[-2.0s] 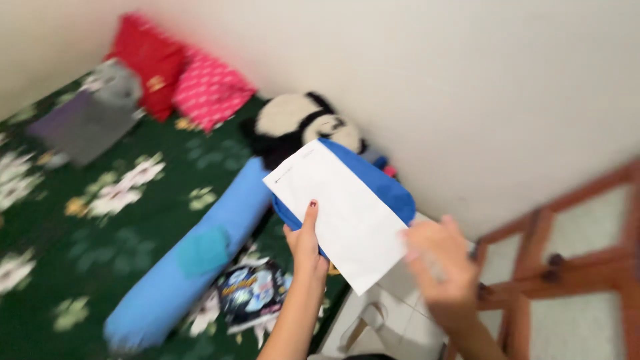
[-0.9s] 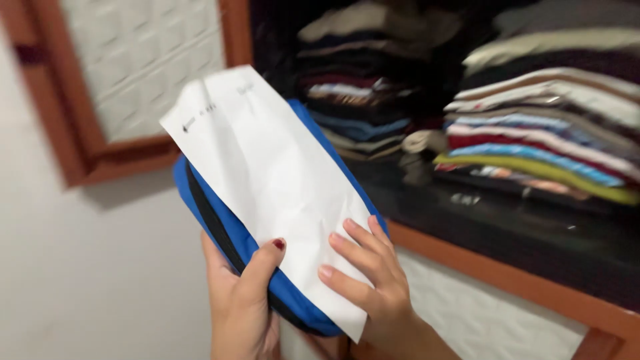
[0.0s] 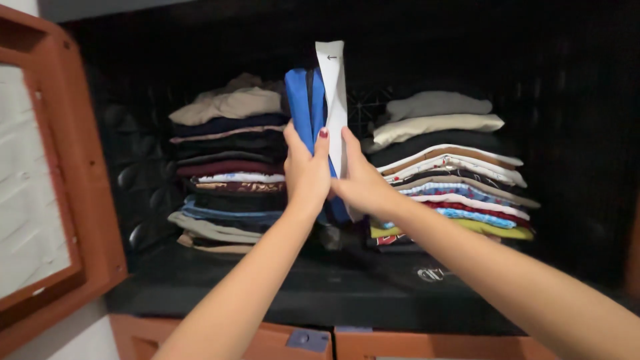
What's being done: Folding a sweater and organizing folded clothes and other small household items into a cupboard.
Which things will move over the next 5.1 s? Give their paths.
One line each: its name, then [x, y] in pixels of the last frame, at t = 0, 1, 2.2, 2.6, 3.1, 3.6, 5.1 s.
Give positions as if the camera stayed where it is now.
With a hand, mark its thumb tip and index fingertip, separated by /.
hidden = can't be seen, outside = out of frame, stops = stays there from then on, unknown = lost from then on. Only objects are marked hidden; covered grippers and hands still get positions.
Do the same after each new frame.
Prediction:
blue pouch with white paper: [320, 135] [327, 134] [338, 142] stops
left hand: [323, 131]/[298, 119] [333, 139]/[307, 131] [248, 223]/[251, 212] outside unknown
right hand: [325, 183]/[345, 127] [334, 164]/[343, 132] [237, 228]/[231, 229] outside unknown

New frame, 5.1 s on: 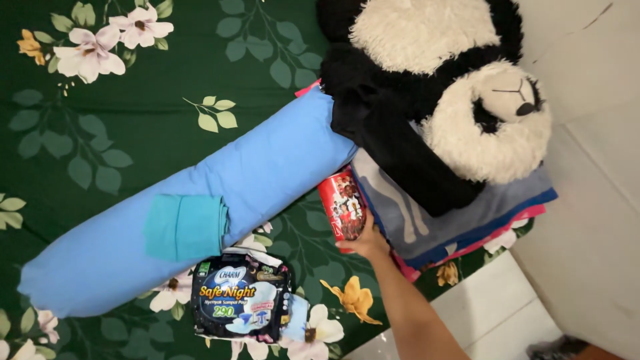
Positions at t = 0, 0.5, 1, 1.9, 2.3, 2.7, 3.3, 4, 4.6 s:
red printed tin can: [344, 208] [397, 248] hidden hidden hidden hidden hidden hidden hidden
right hand: [339, 245]/[370, 208] [423, 273]/[379, 263] unknown

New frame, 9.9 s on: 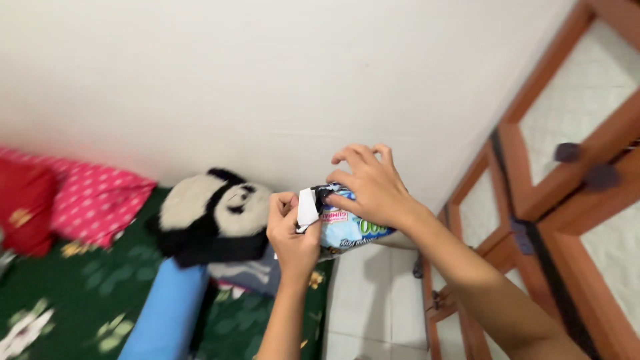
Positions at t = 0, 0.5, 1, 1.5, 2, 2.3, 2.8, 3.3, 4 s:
black sanitary pad pack: [345, 218] [453, 176] outside outside outside outside outside outside outside
left hand: [317, 212]/[311, 207] [486, 182]/[489, 174] outside outside outside outside outside outside outside
right hand: [331, 200]/[335, 182] [481, 198]/[460, 163] outside outside outside outside outside outside outside

